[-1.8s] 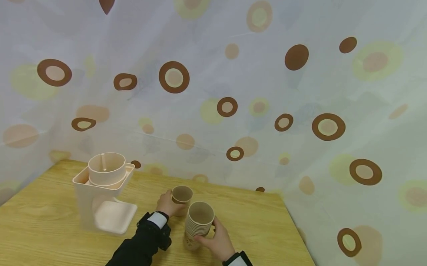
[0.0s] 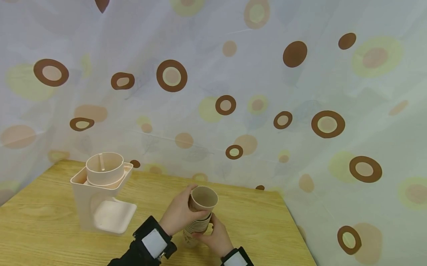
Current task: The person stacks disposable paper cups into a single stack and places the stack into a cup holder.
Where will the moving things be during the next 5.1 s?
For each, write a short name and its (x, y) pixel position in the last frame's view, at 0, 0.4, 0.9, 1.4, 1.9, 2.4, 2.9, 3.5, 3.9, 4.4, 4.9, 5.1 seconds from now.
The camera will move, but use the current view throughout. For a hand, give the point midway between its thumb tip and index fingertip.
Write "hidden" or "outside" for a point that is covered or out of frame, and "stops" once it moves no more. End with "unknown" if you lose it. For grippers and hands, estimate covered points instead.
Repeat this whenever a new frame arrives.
single brown paper cup: (202, 202) (200, 204) (200, 208) (199, 210) (198, 211) (199, 208) (195, 203) (133, 134) (85, 112) (100, 133) (103, 142) (102, 142)
stack of brown paper cups: (197, 225) (196, 227) (197, 229) (198, 229) (196, 229) (197, 224) (193, 220) (137, 159) (94, 134) (104, 148) (106, 157) (105, 157)
left hand: (210, 195) (208, 200) (207, 203) (208, 202) (205, 205) (203, 213) (201, 210) (142, 151) (100, 128) (109, 145) (112, 153) (111, 155)

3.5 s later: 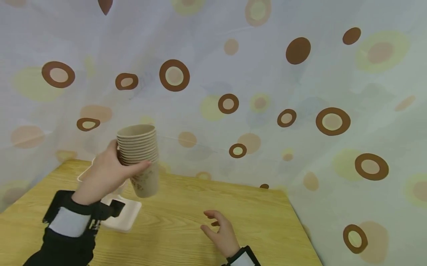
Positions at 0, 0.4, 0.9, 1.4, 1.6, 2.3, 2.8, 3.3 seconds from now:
single brown paper cup: (137, 134) (90, 113) (105, 132) (108, 141) (107, 141) (108, 142) (108, 144) (107, 145)
stack of brown paper cups: (141, 158) (100, 134) (109, 147) (111, 156) stops
left hand: (146, 149) (105, 128) (114, 144) (117, 152) (116, 154) (116, 144) (116, 147) (117, 150)

